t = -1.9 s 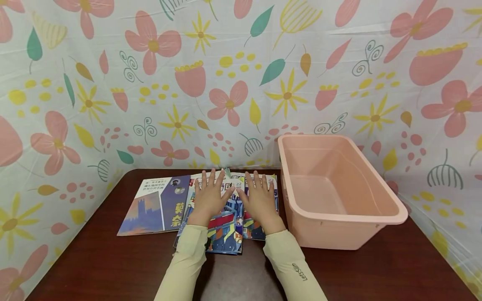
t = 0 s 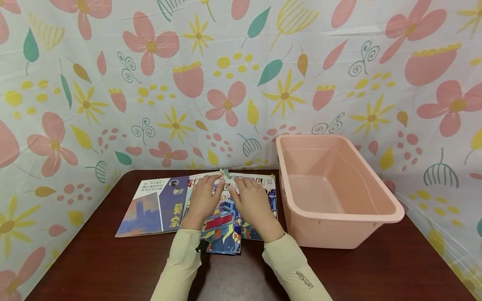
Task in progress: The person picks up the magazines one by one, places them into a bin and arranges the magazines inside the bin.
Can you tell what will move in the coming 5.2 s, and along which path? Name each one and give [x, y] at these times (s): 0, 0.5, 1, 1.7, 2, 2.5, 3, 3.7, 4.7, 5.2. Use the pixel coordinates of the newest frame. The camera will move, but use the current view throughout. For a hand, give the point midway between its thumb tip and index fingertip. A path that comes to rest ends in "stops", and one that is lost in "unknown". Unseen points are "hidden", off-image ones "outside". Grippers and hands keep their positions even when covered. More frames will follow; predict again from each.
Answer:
left hand: [230, 179] [230, 179] [228, 182] [226, 186] [224, 185] [218, 186] [209, 192] [206, 212] [203, 215] [203, 217]
right hand: [240, 184] [233, 188] [234, 197] [275, 199] [292, 202] [324, 209] [337, 216] stops

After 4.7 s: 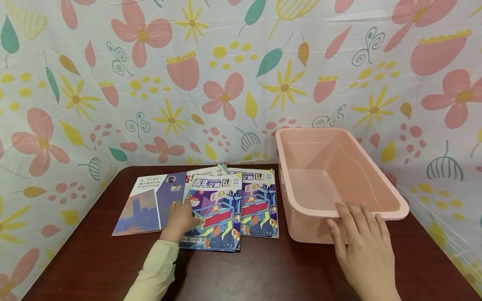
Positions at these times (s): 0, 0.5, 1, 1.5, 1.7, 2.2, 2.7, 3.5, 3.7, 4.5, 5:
left hand: [202, 212] [201, 215] [202, 215] [197, 209] [194, 206] [195, 205] [198, 206] [198, 204] [197, 203] stops

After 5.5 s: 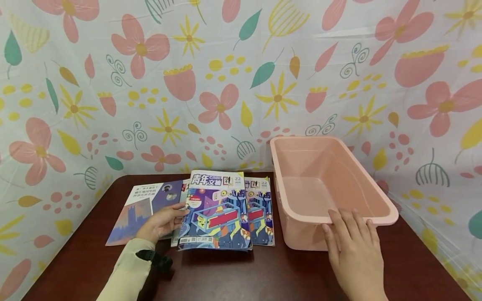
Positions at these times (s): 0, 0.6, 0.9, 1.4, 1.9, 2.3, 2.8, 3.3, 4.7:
colorful cartoon-cover magazine: [216, 208] [217, 205] [218, 203] [220, 199] [222, 193] [222, 189] [225, 183] [229, 177] [247, 166]
left hand: [196, 206] [195, 204] [196, 202] [196, 198] [197, 193] [196, 190] [202, 184] [206, 179] [220, 168]

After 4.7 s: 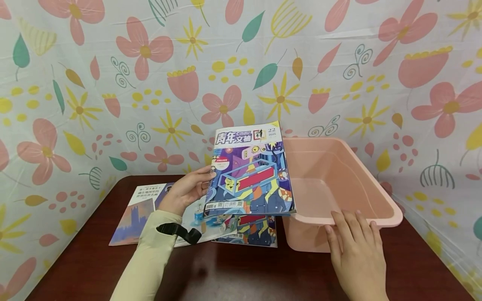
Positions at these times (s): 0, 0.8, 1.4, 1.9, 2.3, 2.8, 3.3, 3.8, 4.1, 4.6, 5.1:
colorful cartoon-cover magazine: [249, 166] [250, 167] [249, 168] [246, 168] [253, 167] [259, 164] [266, 163] [270, 166] [272, 170] [277, 173] [277, 175]
left hand: [222, 169] [220, 168] [223, 167] [226, 167] [235, 165] [240, 163] [247, 162] [255, 164] [257, 165] [261, 166] [261, 168]
right hand: [337, 221] [311, 223] [294, 222] [282, 223] stops

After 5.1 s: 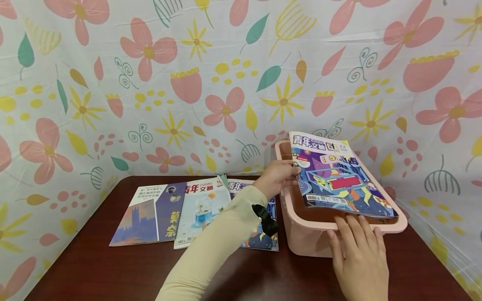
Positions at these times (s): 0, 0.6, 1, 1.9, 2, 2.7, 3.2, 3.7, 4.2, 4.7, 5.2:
colorful cartoon-cover magazine: [336, 173] [315, 209] stops
left hand: [309, 166] [310, 167] [311, 166] [302, 158] [301, 158] [286, 155] [265, 159] [244, 166] [227, 171] [206, 177] [185, 181]

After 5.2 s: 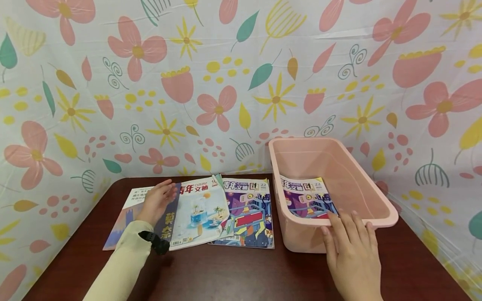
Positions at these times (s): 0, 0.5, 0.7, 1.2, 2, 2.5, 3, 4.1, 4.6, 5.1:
left hand: [179, 182] [160, 187] [150, 193] [128, 202] [122, 208] [122, 207] [127, 215] [132, 218] stops

